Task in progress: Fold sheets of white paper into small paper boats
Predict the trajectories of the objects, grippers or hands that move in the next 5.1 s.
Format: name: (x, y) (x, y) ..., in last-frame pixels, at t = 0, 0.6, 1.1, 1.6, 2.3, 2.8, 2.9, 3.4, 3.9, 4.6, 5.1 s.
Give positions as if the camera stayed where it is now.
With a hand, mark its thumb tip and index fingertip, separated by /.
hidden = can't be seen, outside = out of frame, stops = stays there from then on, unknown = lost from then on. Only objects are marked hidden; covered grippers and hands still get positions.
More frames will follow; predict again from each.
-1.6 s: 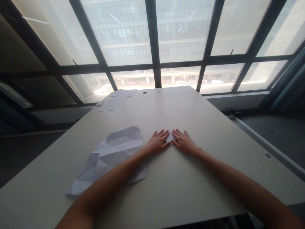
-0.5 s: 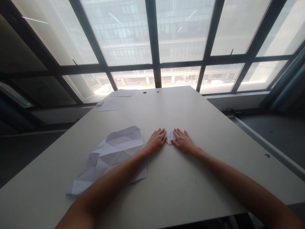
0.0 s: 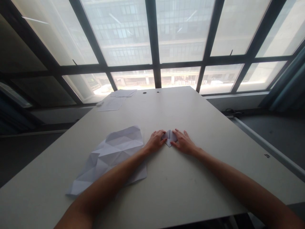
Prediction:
white folded paper boat: (170, 138) (170, 138) (170, 137) (170, 137) (170, 132) (170, 129) (170, 129) (168, 129) (168, 132) stops
left hand: (166, 139)/(167, 133) (168, 136)/(168, 137) (169, 137)/(169, 137) (169, 136)/(170, 136) (163, 130)/(163, 131) (159, 126)/(159, 127) (159, 126)/(160, 127) (162, 128)/(161, 130) (168, 136)/(167, 128) (169, 137)/(169, 137) (165, 132)/(166, 133)
right hand: (172, 143)/(171, 131) (172, 138)/(173, 136) (173, 136)/(171, 138) (173, 135)/(172, 136) (179, 130)/(178, 131) (182, 127)/(182, 128) (182, 127)/(182, 128) (174, 135)/(173, 133) (174, 136)/(171, 136) (170, 137)/(172, 142) (169, 142)/(171, 146)

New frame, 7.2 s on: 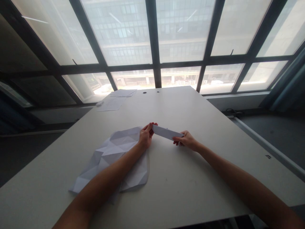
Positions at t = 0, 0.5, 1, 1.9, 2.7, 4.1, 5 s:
white folded paper boat: (166, 133) (167, 132) (167, 132) (167, 131) (172, 135) (171, 138) (172, 138)
left hand: (151, 123)/(153, 124) (163, 130)/(164, 129) (165, 132)/(165, 130) (165, 130)/(168, 131) (168, 134)/(165, 125) (170, 137)/(169, 133) (171, 138)/(173, 136)
right hand: (173, 138)/(175, 143) (172, 138)/(174, 141) (171, 138)/(172, 140) (173, 141)/(172, 142) (176, 134)/(176, 128) (174, 136)/(175, 128) (174, 136)/(174, 136)

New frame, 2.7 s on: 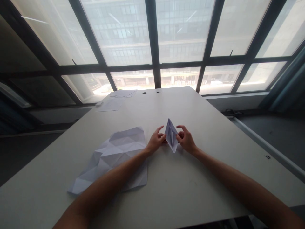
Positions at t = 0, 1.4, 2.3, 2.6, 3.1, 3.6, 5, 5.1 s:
left hand: (168, 134)/(165, 126) (170, 137)/(169, 133) (170, 139)/(173, 137) (170, 139)/(172, 137) (170, 137)/(171, 137) (170, 140)/(172, 138) stops
right hand: (176, 135)/(176, 128) (174, 136)/(174, 129) (173, 136)/(174, 136) (174, 136)/(175, 134) stops

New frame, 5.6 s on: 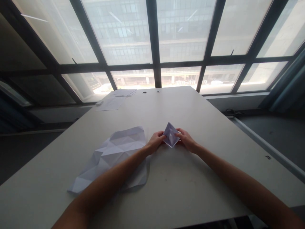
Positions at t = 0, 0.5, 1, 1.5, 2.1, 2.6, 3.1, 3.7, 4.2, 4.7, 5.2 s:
white folded paper boat: (171, 135) (176, 135) (175, 134) (174, 133) (184, 112) (187, 108) stops
creased white paper sheet: (125, 151) (125, 151) (125, 151) (125, 151) (125, 151) (125, 151) (125, 151) (125, 151) (125, 151) (125, 151) (120, 158)
left hand: (169, 137)/(170, 135) (166, 135)/(167, 132) (163, 133)/(165, 132) (169, 137)/(170, 130) (163, 132)/(166, 130) (163, 131)/(166, 130) (163, 132)/(166, 132) (164, 132)/(166, 132) (163, 132)/(166, 132) (162, 131)/(165, 131) (139, 116)/(143, 114)
right hand: (174, 134)/(173, 132) (183, 128)/(182, 129) (176, 132)/(179, 135) (176, 134)/(177, 135) (185, 112)/(186, 112) (189, 105)/(191, 106) (194, 112)/(195, 113) (189, 116)/(191, 116) (190, 116)/(190, 116) (184, 121)/(185, 122) (135, 148)/(135, 144)

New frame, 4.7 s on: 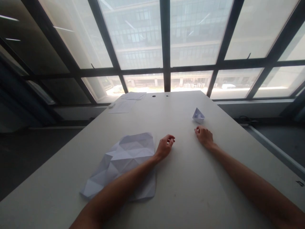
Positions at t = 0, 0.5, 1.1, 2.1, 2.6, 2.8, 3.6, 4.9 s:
creased white paper sheet: (133, 160) (130, 165) (176, 145) (178, 145) (178, 144) (178, 144) (179, 144) (180, 134)
left hand: (172, 140)/(175, 140) (150, 123)/(154, 122) (168, 148)/(168, 136) (173, 145)/(173, 136) (171, 143)/(171, 138) (171, 142)/(171, 140) (169, 136)/(168, 136) (170, 136)/(164, 124)
right hand: (195, 130)/(196, 130) (145, 155)/(144, 151) (190, 137)/(187, 135) (192, 136)/(189, 134) (189, 140)/(189, 137) (188, 140)/(188, 136) (192, 135)/(193, 136) (186, 144)/(180, 142)

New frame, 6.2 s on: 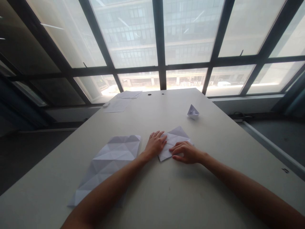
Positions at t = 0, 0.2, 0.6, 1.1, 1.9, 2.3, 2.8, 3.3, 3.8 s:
left hand: (166, 141)/(168, 137) (166, 141)/(169, 135) (171, 147)/(171, 136) (171, 147)/(173, 137) (174, 150)/(175, 139) (173, 149)/(175, 138) (173, 148)/(173, 137) unknown
right hand: (174, 158)/(172, 158) (173, 149)/(172, 153) (175, 146)/(171, 138) (174, 147)/(175, 136) (178, 143)/(174, 139) (176, 147)/(173, 136) (180, 141)/(180, 133) (181, 140)/(182, 132) (183, 139)/(180, 130)

